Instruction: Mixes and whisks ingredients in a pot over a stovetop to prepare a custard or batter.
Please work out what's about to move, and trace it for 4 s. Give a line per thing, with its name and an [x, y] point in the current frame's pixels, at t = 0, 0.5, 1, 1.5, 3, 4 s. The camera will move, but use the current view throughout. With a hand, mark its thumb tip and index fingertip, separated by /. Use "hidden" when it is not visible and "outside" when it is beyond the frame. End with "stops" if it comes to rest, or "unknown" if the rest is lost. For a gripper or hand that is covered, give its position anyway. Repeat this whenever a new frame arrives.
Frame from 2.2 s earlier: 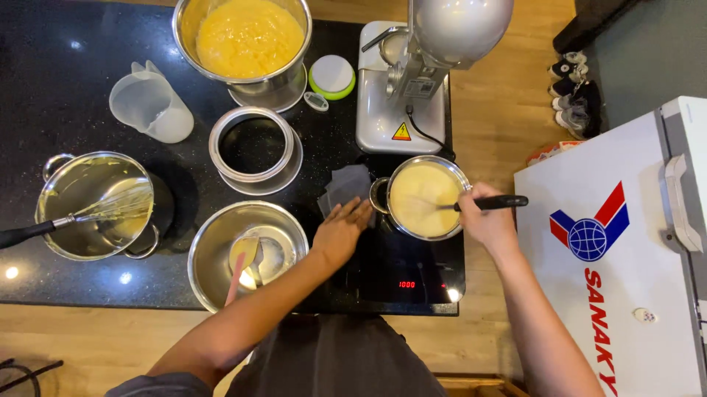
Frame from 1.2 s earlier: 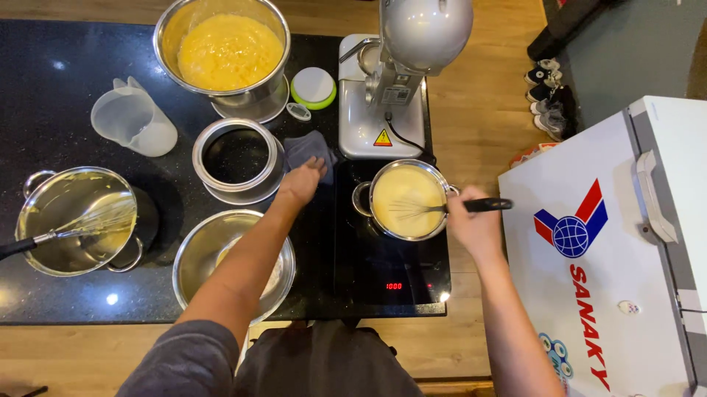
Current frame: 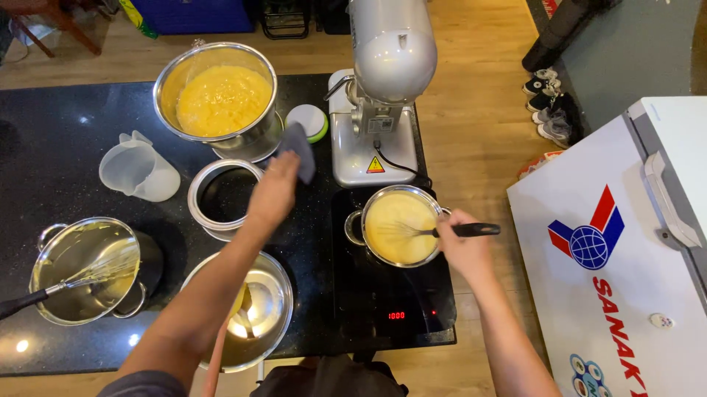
black-handled wire whisk: [435, 232] [432, 217] [448, 220] [452, 219] [448, 223] [427, 234]
gray folded cloth: [296, 152] [304, 184] [317, 197] stops
green and white kitchen scale: [308, 124] [308, 124] [308, 124] [308, 120] [303, 193] [310, 186]
left hand: [290, 175]/[292, 156] [319, 218]/[318, 190] [303, 198]/[298, 170] [310, 152]/[294, 135] [350, 219]/[355, 236] [323, 202]/[300, 160]
right hand: [439, 217]/[449, 235] [434, 208]/[442, 221] [453, 207]/[460, 223] [458, 208]/[464, 227] [446, 211]/[453, 221] [420, 227]/[434, 237]

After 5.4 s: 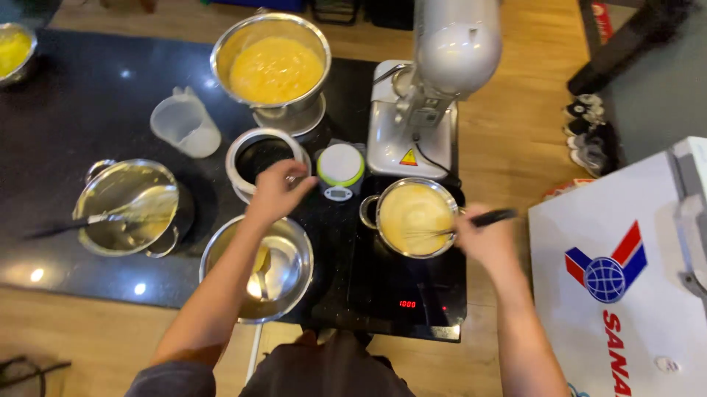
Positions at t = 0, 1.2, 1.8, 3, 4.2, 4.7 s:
black-handled wire whisk: [457, 228] [439, 217] [458, 209] [440, 214] stops
shallow steel mixing bowl: [256, 268] [307, 235] stops
pink silicone spatula: [258, 265] [268, 244] [264, 240] stops
left hand: [315, 180]/[305, 168] [305, 203]/[289, 189] [363, 211]/[362, 196] stops
right hand: [456, 217]/[464, 229] [429, 211]/[448, 219] [454, 198]/[460, 207] [431, 207]/[448, 216] stops

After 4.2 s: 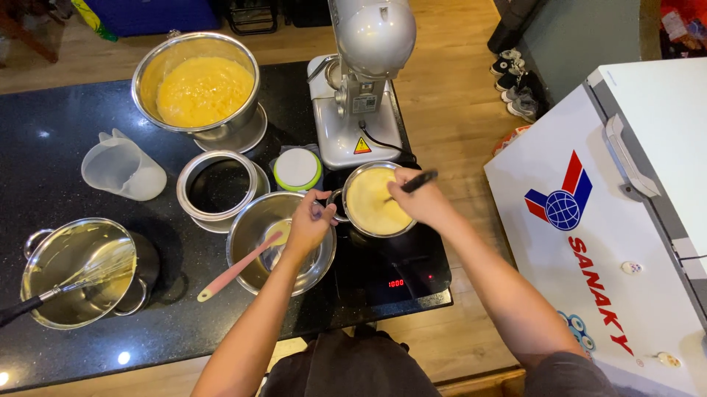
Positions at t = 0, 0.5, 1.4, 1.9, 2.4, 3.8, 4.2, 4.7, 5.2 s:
black-handled wire whisk: [400, 191] [405, 192] [404, 192] [407, 191] [414, 185] [410, 192] stops
right hand: [389, 184]/[408, 190] [394, 185]/[411, 191] [392, 184]/[411, 191] [400, 179]/[410, 185] [408, 170]/[417, 178] [399, 180]/[412, 192] [402, 192]/[416, 195] stops

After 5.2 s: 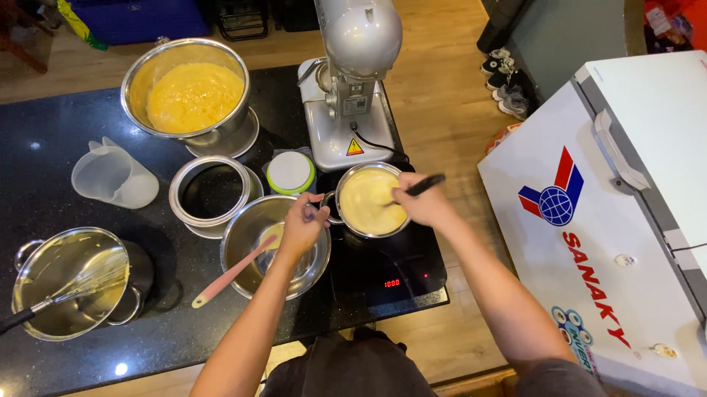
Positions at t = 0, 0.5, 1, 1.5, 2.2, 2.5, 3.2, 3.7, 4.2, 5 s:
black-handled wire whisk: [404, 195] [408, 195] [418, 187] [417, 180] [407, 192] [416, 182] [405, 195] [411, 191] [408, 188] [413, 179]
left hand: [327, 208]/[323, 200] [327, 209]/[323, 200] [328, 216]/[322, 207] [334, 224]/[324, 215] [336, 225]/[326, 216] [337, 226]/[325, 215] [350, 241]/[331, 232] [400, 266]/[393, 252] [333, 181]/[330, 186] [329, 176]/[329, 181]
right hand: [393, 191]/[410, 196] [404, 185]/[413, 192] [409, 182]/[419, 189] [409, 174]/[417, 180] [399, 188]/[411, 193] [409, 175]/[417, 181] [399, 185]/[409, 191] [404, 183]/[417, 188] [401, 182]/[408, 187] [404, 174]/[414, 181]

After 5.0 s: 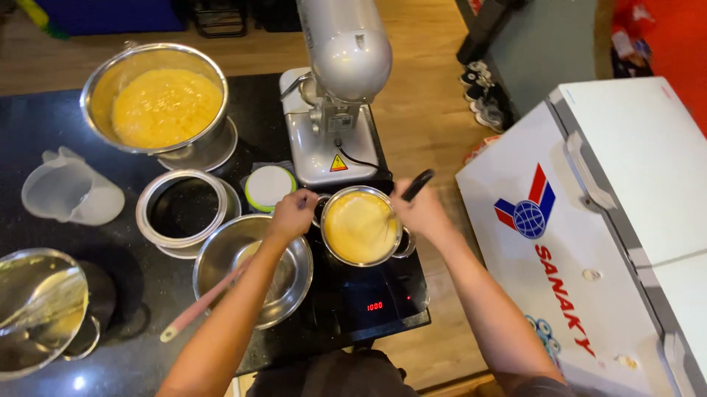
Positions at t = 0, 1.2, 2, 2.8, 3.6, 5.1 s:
black-handled wire whisk: [402, 202] [390, 215] [398, 216] [394, 214] [402, 210] [390, 211]
left hand: [315, 195]/[314, 199] [301, 243]/[301, 243] [314, 216]/[319, 230] stops
right hand: [392, 197]/[404, 204] [379, 212]/[396, 215] [383, 217]/[402, 216] [383, 213]/[398, 215] [389, 210]/[404, 212] [383, 204]/[390, 209]

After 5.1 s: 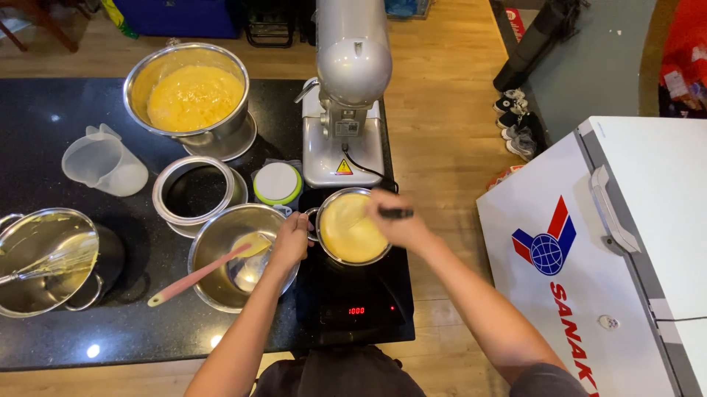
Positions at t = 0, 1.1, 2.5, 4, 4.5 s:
black-handled wire whisk: [373, 214] [383, 202] [388, 206] [381, 213] [380, 214]
right hand: [367, 206]/[374, 212] [375, 189]/[390, 197] [381, 193]/[392, 202] [373, 208]/[387, 212] [372, 209]/[385, 214]

